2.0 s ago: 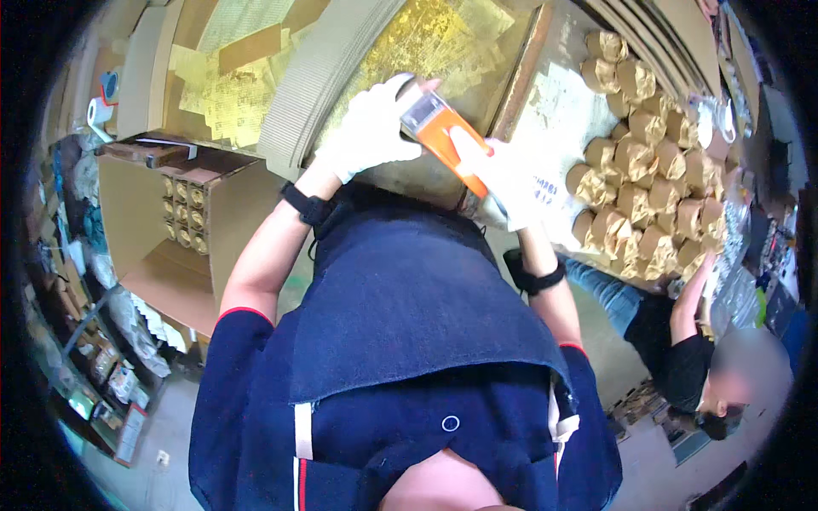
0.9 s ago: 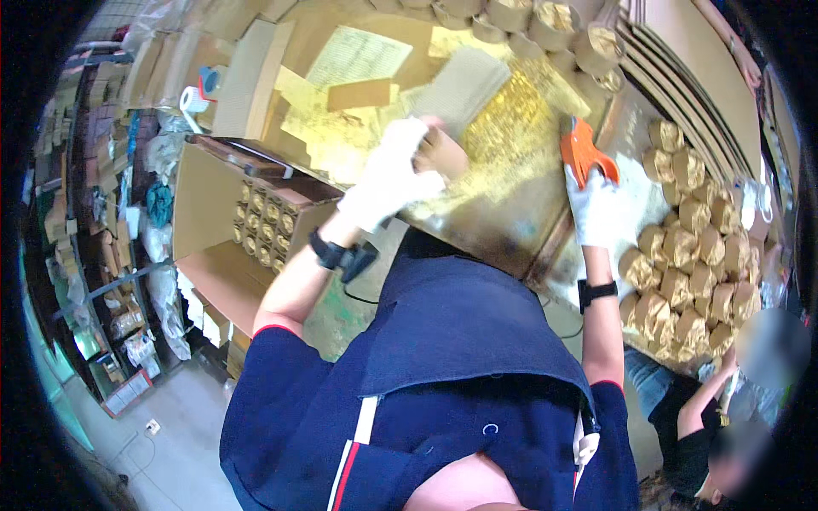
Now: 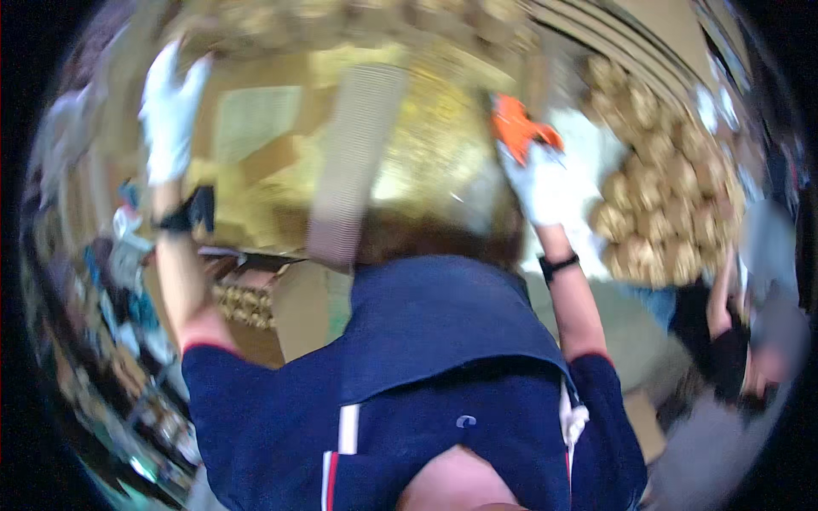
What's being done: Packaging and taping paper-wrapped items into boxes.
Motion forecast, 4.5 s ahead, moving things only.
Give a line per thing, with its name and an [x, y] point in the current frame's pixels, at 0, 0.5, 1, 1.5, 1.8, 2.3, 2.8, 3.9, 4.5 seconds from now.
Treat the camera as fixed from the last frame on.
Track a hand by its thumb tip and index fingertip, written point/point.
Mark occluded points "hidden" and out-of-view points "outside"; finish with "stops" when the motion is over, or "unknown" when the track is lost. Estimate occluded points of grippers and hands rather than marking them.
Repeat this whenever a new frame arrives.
orange tape dispenser: [521, 128] [522, 132] [522, 132] [522, 132] [522, 132] [522, 132] [520, 125] [505, 249] [524, 198]
brown paper-wrapped item: [611, 221] [601, 214] [531, 207] [436, 171] [429, 184] [448, 207] [477, 206] [443, 228] [267, 178]
corrugated cardboard strip: hidden [347, 157] [433, 211] [432, 169] [426, 180] [450, 213] [481, 212] [447, 234] [273, 177]
left hand: [203, 57]/[185, 37] [339, 225]/[312, 189] [430, 249]/[434, 228] [431, 183]/[415, 152] [426, 170]/[402, 144] [460, 209]/[434, 161] [481, 222]/[468, 174] [440, 247]/[432, 224] [275, 177]/[235, 155]
right hand: [503, 151]/[521, 152] [595, 226]/[599, 201] [529, 221]/[535, 182] [441, 149]/[455, 131] [438, 155]/[436, 152] [457, 195]/[468, 194] [496, 144]/[532, 143] [497, 224]/[510, 240] [656, 167]/[666, 186]

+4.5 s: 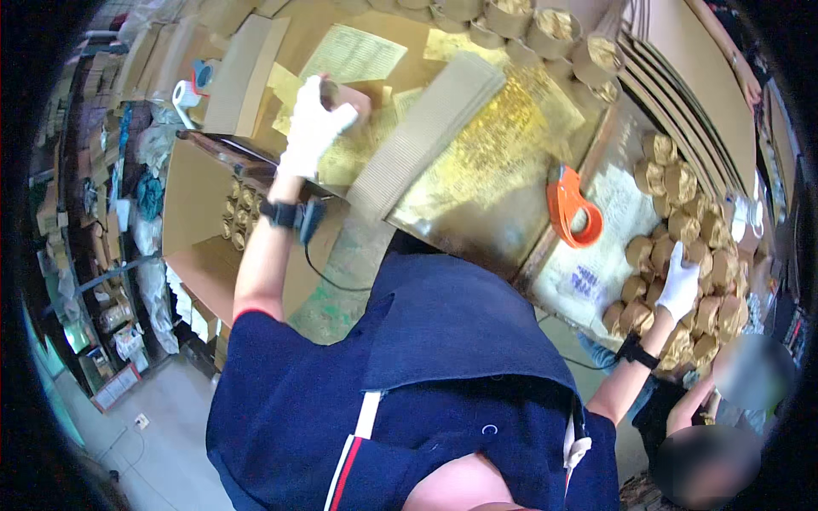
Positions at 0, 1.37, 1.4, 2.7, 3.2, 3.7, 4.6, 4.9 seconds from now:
orange tape dispenser: [573, 207] [573, 207] [573, 207] [573, 207] [572, 213] [523, 250] [551, 215] [566, 180]
brown paper-wrapped item: [348, 105] hidden hidden [330, 19] stops
corrugated cardboard strip: [353, 106] hidden hidden [333, 24] stops
brown paper-wrapped item: [693, 255] [565, 206] [548, 202] [479, 191] [492, 211] [492, 200] [457, 220] [447, 197]
corrugated cardboard strip: hidden [481, 185] [478, 187] [477, 190] [495, 212] [493, 199] [455, 221] [450, 198]
left hand: [354, 108]/[328, 75] [471, 227]/[465, 199] [473, 236]/[467, 212] [479, 188]/[477, 151] [490, 230]/[495, 183] [483, 228]/[494, 171] [449, 253]/[457, 220] [452, 215]/[452, 164]
right hand: [679, 243]/[681, 267] [584, 217]/[587, 200] [560, 208]/[563, 190] [483, 161]/[489, 183] [549, 206]/[566, 227] [524, 251]/[526, 263] [542, 213]/[551, 233] [567, 203]/[575, 201]

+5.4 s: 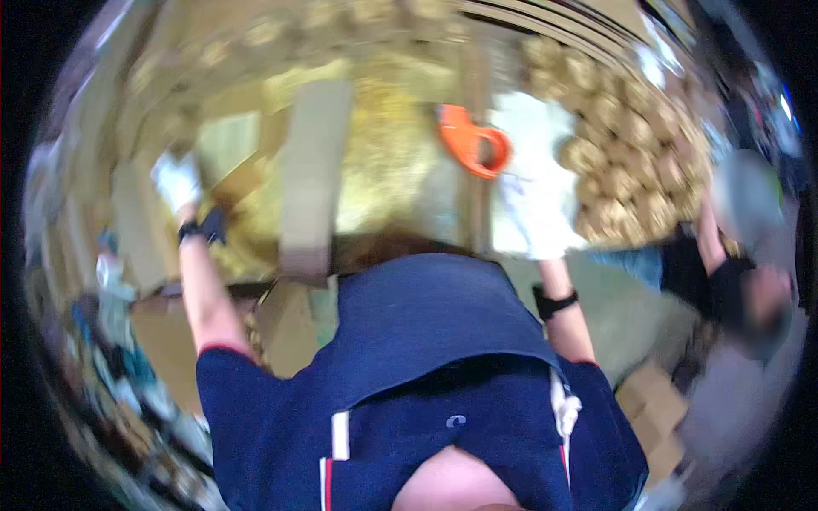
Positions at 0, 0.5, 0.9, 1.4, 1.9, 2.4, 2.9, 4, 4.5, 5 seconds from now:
orange tape dispenser: [472, 141] [472, 141] [472, 141] [472, 141] [472, 141] [472, 141] [472, 141] [417, 201] [440, 192] [475, 136]
brown paper-wrapped item: hidden [645, 198] [650, 199] [493, 193] [392, 207] [372, 156] [397, 191] [370, 188] [383, 229] [259, 226]
corrugated cardboard strip: hidden hidden [304, 186] [316, 173] [378, 187] [370, 153] [399, 194] [371, 189] [383, 231] [263, 221]
left hand: [192, 153]/[172, 153] [289, 236]/[262, 212] [297, 244]/[275, 210] [342, 223]/[308, 196] [397, 257]/[400, 244] [377, 163]/[362, 147] [411, 201]/[377, 159] [387, 207]/[369, 158] [395, 252]/[375, 222] [279, 226]/[229, 206]
right hand: [521, 188]/[528, 182] [659, 193]/[670, 212] [660, 193]/[663, 192] [504, 181]/[496, 157] [388, 206]/[396, 175] [383, 154]/[390, 138] [402, 187]/[416, 189] [425, 199]/[435, 212] [437, 181]/[461, 196] [507, 152]/[513, 150]

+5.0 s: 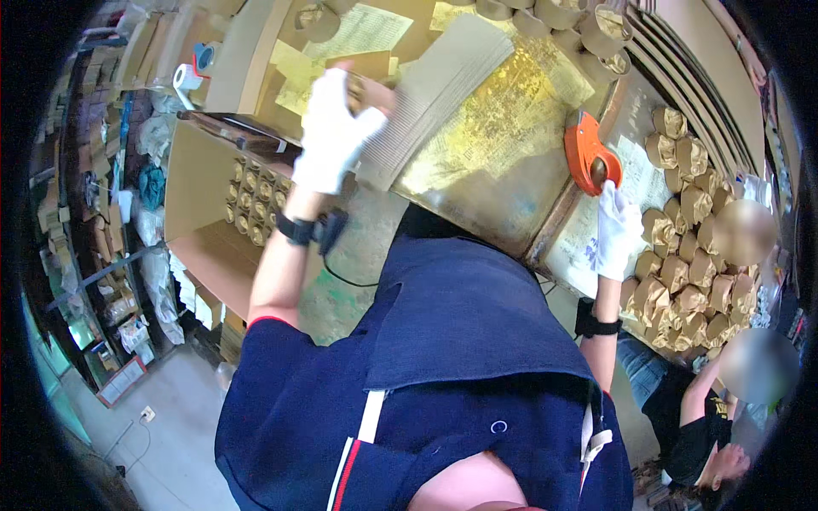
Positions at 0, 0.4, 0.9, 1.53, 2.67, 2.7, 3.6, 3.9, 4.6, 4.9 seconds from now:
orange tape dispenser: [591, 155] [588, 151] [588, 151] [588, 151] [588, 151] [588, 151] [586, 137] [575, 190] [525, 192] [573, 165]
brown paper-wrapped item: [368, 100] [294, 50] stops
corrugated cardboard strip: [373, 100] [299, 53] stops
brown paper-wrapped item: hidden hidden [741, 285] [719, 237] [494, 138] [493, 137] [516, 162] [509, 160] [493, 153] [462, 182]
corrugated cardboard strip: hidden hidden [413, 81] [472, 95] [495, 126] [493, 125] [519, 164] [512, 162] [492, 156] [461, 184]
left hand: [386, 111]/[351, 69] [298, 57]/[284, 46] [377, 163]/[365, 118] [474, 186]/[465, 152] [500, 130]/[497, 111] [501, 134]/[500, 115] [515, 183]/[516, 136] [499, 187]/[506, 131] [498, 172]/[498, 137] [465, 205]/[472, 169]
right hand: [606, 186]/[610, 190] [616, 213]/[623, 219] [741, 272]/[751, 278] [724, 254]/[727, 245] [510, 114]/[512, 109] [508, 112]/[511, 106] [567, 145]/[588, 172] [593, 191]/[581, 179] [526, 184]/[532, 215] [551, 184]/[571, 197]

